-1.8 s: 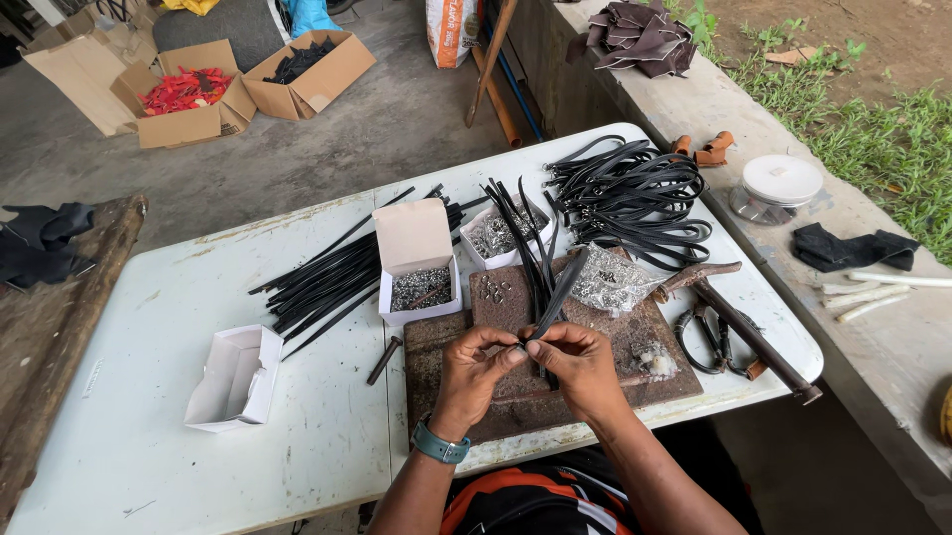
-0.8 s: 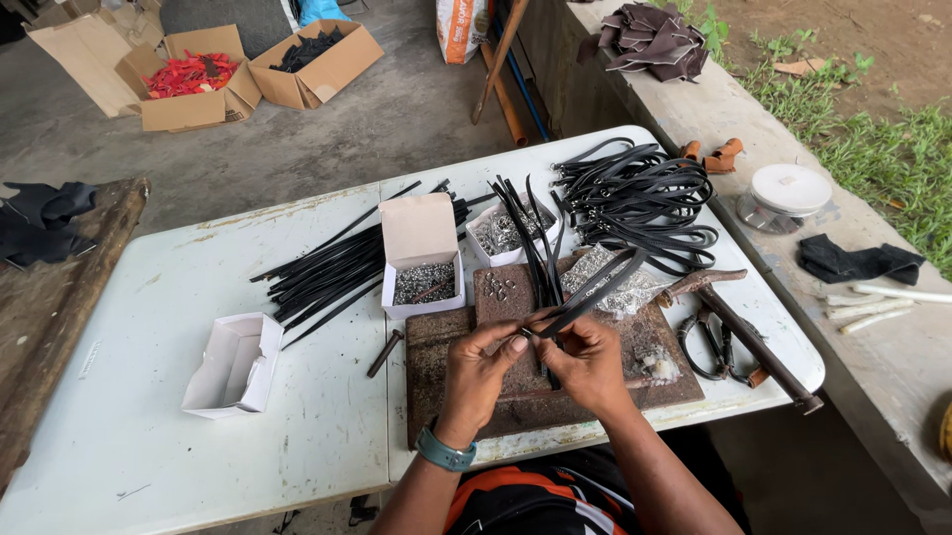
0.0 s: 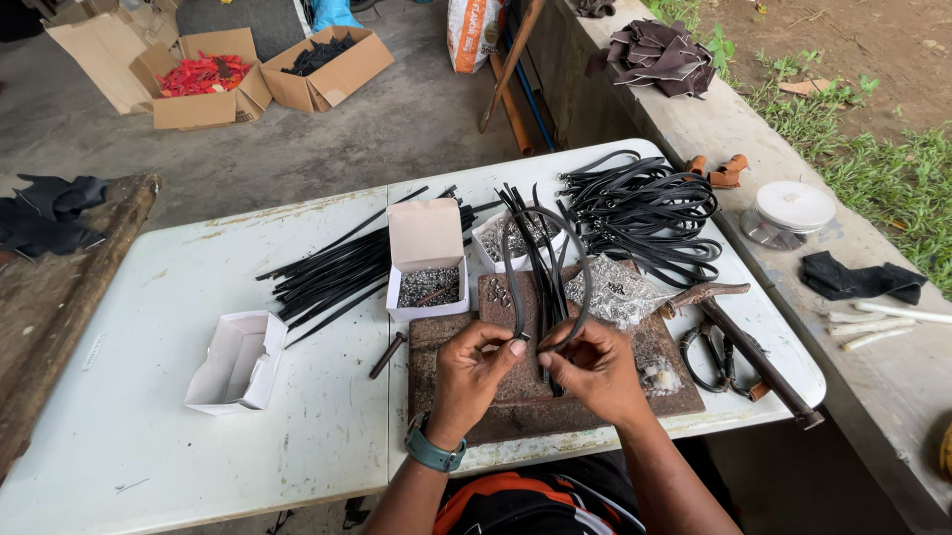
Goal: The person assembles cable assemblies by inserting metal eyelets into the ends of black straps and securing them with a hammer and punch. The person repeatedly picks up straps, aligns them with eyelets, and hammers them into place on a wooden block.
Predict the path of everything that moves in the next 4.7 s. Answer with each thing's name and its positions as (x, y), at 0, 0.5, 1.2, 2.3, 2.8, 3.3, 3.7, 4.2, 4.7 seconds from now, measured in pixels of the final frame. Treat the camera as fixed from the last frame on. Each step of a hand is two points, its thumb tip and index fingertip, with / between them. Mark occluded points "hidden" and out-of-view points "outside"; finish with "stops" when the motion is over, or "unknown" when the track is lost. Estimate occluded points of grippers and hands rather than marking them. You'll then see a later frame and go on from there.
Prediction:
black strap with metal ring: (547, 238) (577, 294) (594, 313) (551, 327) (571, 321) (529, 339) (487, 343) (454, 375) (455, 374)
left hand: (521, 346)/(517, 341) (527, 360)/(530, 342) (526, 367)/(530, 346) (510, 359)/(513, 350) (510, 365)/(512, 353) (470, 373)/(468, 365) (441, 408)/(449, 395) (439, 392)/(438, 383) (436, 400)/(443, 386)
right hand: (543, 357)/(550, 346) (540, 353)/(544, 344) (537, 365)/(544, 356) (524, 368)/(528, 348) (524, 360)/(524, 352) (590, 323)/(592, 318) (490, 375)/(488, 359) (456, 385)/(454, 378) (471, 374)/(465, 372)

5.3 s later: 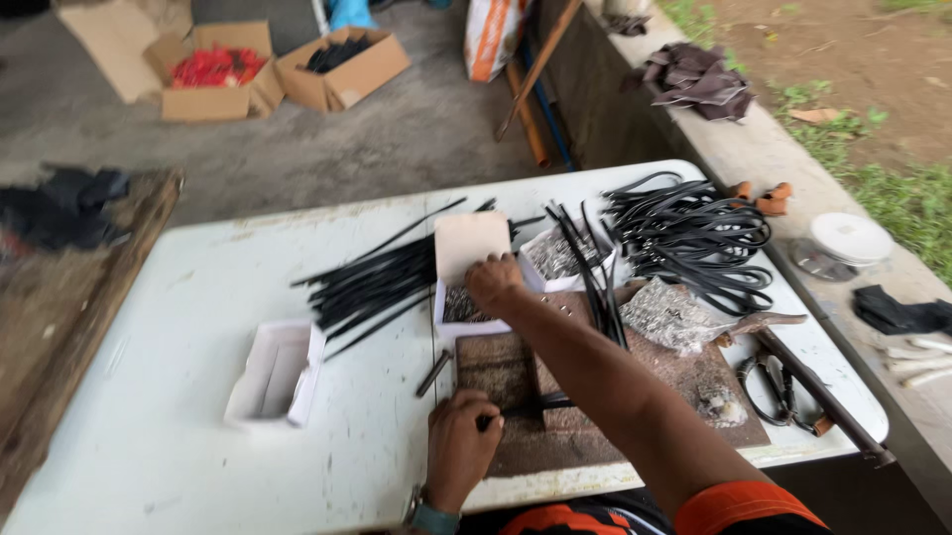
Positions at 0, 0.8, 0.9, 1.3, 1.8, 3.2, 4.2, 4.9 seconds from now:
black strap with metal ring: (544, 403) (540, 390) (541, 388) (531, 380) (504, 387) (482, 403) (501, 398) (550, 378)
metal punch: (433, 373) (433, 373) (433, 373) (433, 373) (433, 373) (433, 373) (433, 373) (422, 350)
left hand: (498, 420)/(491, 418) (488, 423)/(487, 415) (485, 423)/(485, 409) (485, 427)/(481, 413) (482, 411)/(475, 406) (479, 412)/(475, 403) (469, 429)/(471, 419) (423, 363)/(418, 359)
right hand: (478, 286)/(481, 281) (478, 288)/(480, 293) (485, 303)/(485, 307) (495, 341)/(488, 337) (494, 355)/(489, 353) (488, 397)/(479, 379) (488, 404)/(474, 382) (513, 405)/(492, 399)

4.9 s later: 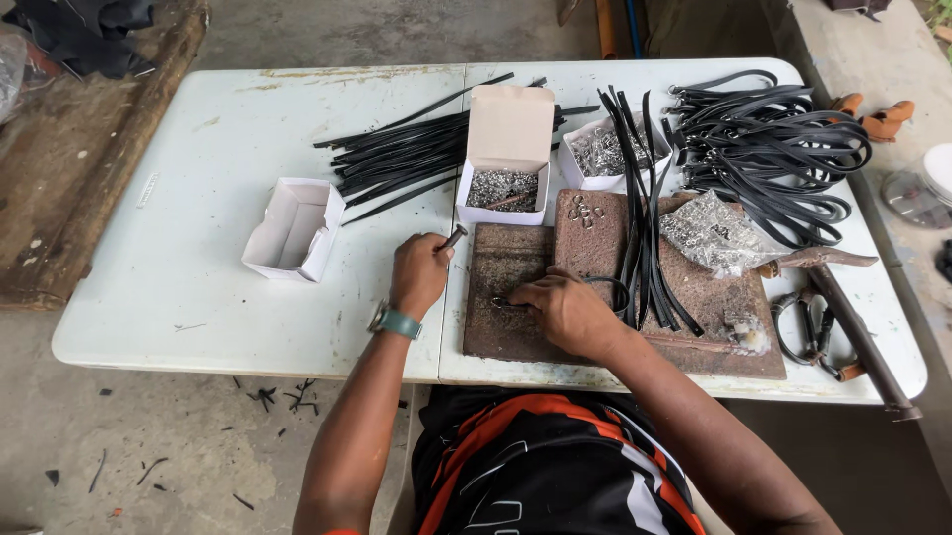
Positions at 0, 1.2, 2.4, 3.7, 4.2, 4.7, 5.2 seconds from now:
black strap with metal ring: (583, 285) (550, 295) (564, 293) (569, 299) (571, 300) (557, 303) (552, 299)
claw hammer: (852, 325) (852, 325) (852, 325) (837, 305) (886, 249) (566, 272) (563, 262)
metal punch: (452, 239) (499, 281) (484, 288) (496, 286) stops
left hand: (452, 253)/(447, 248) (509, 298)/(500, 285) (489, 313)/(492, 299) (504, 298)/(504, 287) stops
right hand: (539, 306)/(518, 298) (601, 296)/(598, 289) (515, 292)/(507, 293) (833, 329)/(862, 332) (840, 286)/(872, 287) (611, 273)/(608, 247) (645, 260)/(628, 241)

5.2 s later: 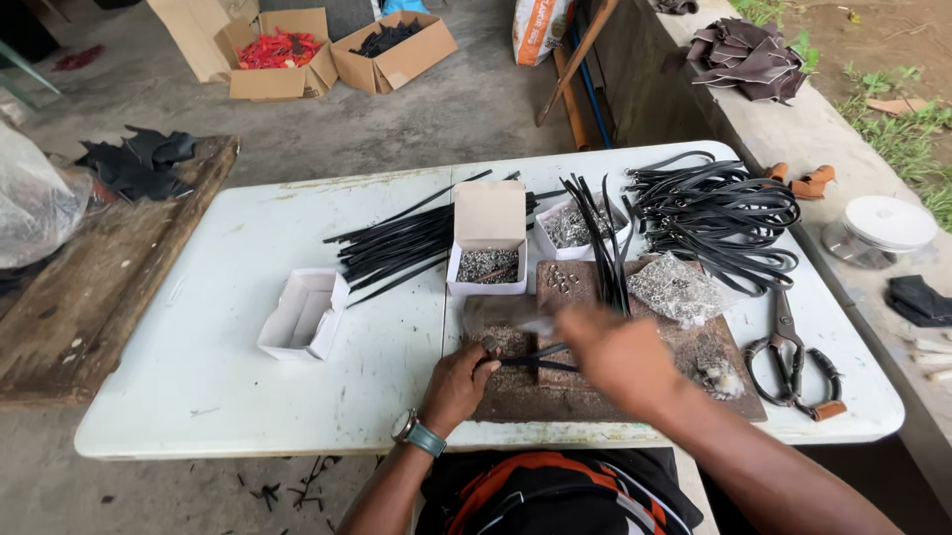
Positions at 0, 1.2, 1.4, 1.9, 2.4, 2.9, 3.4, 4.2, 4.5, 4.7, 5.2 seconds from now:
black strap with metal ring: (541, 358) (523, 363) (529, 350) (555, 360) (555, 360) (527, 348) (553, 352) (568, 362) (649, 296) (729, 225) hidden
claw hammer: (533, 320) (512, 334) (609, 289) (829, 327) (817, 328) (812, 356) stops
metal punch: (488, 346) (477, 355) (469, 352) (440, 314) stops
left hand: (495, 363)/(492, 352) (489, 366)/(483, 359) (475, 361)/(473, 348) (435, 330)/(428, 324) (493, 368)/(482, 341) (506, 351)/(508, 339) (524, 347)/(526, 331) (542, 364)/(541, 349) (544, 369)/(540, 340) (532, 391)/(527, 362) (521, 400)/(515, 385)
right hand: (611, 313)/(594, 297) (561, 329)/(549, 302) (624, 330)/(634, 295) (818, 353)/(831, 326) (787, 330)/(796, 308) (529, 361)/(524, 326) (540, 360)/(535, 335) (561, 369)/(560, 349) (669, 311)/(656, 297) (736, 231)/(734, 214) (648, 242)/(648, 235)

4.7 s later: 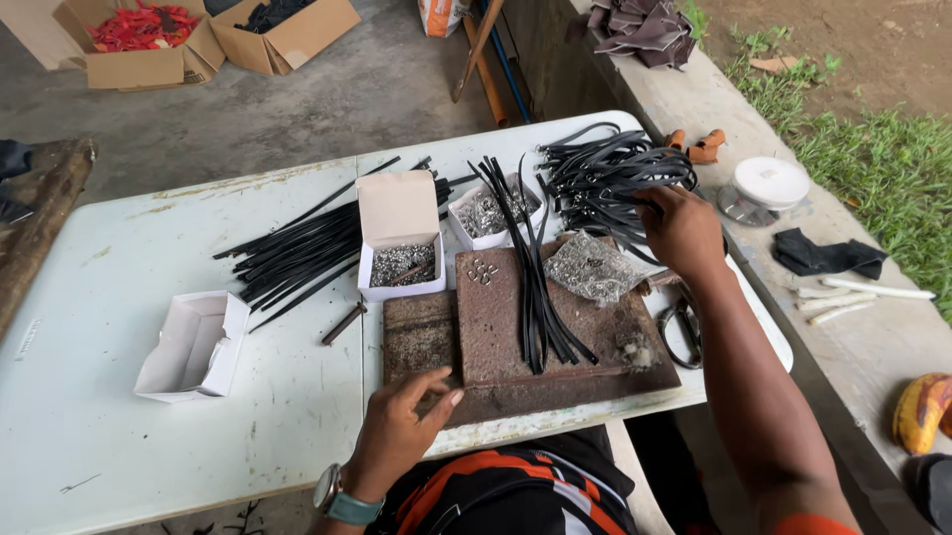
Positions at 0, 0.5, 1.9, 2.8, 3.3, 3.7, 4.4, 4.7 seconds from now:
black strap: hidden hidden hidden (506, 299) (507, 298) (512, 291) (495, 273) (498, 280)
left hand: (456, 398)/(449, 367) (447, 408)/(441, 392) (523, 333)/(513, 347) (496, 338)/(499, 317) (487, 333)/(485, 328) (477, 323)/(475, 329) (501, 326)/(490, 325) (514, 336)/(501, 334)
right hand: (639, 212)/(635, 195) (559, 229)/(559, 222) (588, 262)/(596, 273) (601, 254)/(593, 263) (602, 259)/(601, 255) (566, 320)/(568, 316) (524, 363)/(526, 357) (521, 358)/(525, 353)

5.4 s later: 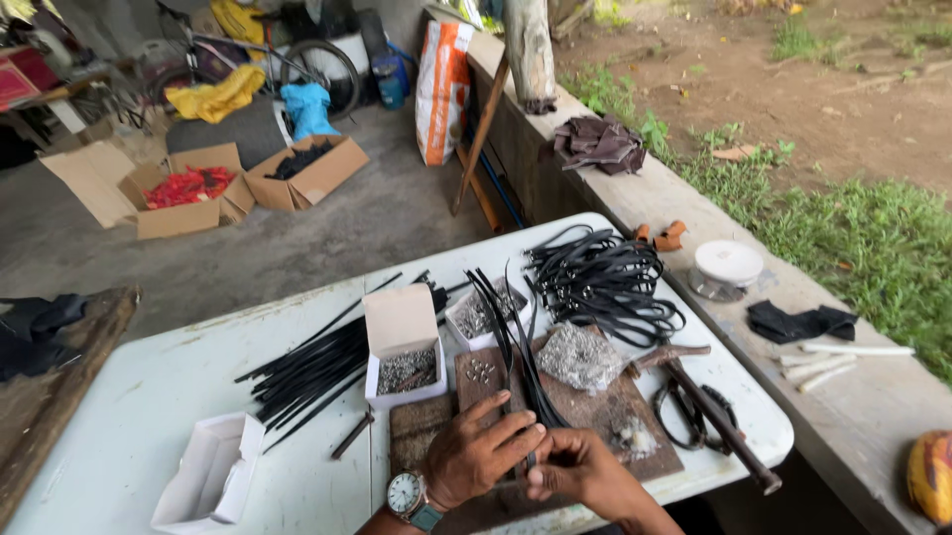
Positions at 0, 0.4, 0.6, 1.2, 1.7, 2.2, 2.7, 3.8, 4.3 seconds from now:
black strap: (513, 409) (562, 406) (582, 395) (545, 403) (557, 380) (557, 382) (560, 374) (552, 375) (551, 388)
left hand: (525, 444)/(536, 427) (490, 340)/(500, 328) (454, 340)/(461, 324) (521, 458)/(524, 460) (478, 370)/(482, 368) (478, 373)/(485, 365) (491, 365)/(494, 368) (512, 427)/(509, 409) (506, 439)/(509, 423)
right hand: (529, 473)/(530, 468) (622, 497)/(626, 495) (700, 491)/(699, 485) (537, 457)/(536, 453) (540, 431)/(541, 429) (542, 435)/(545, 433) (542, 434)/(547, 432) (534, 408)/(533, 406) (525, 424)/(528, 421)

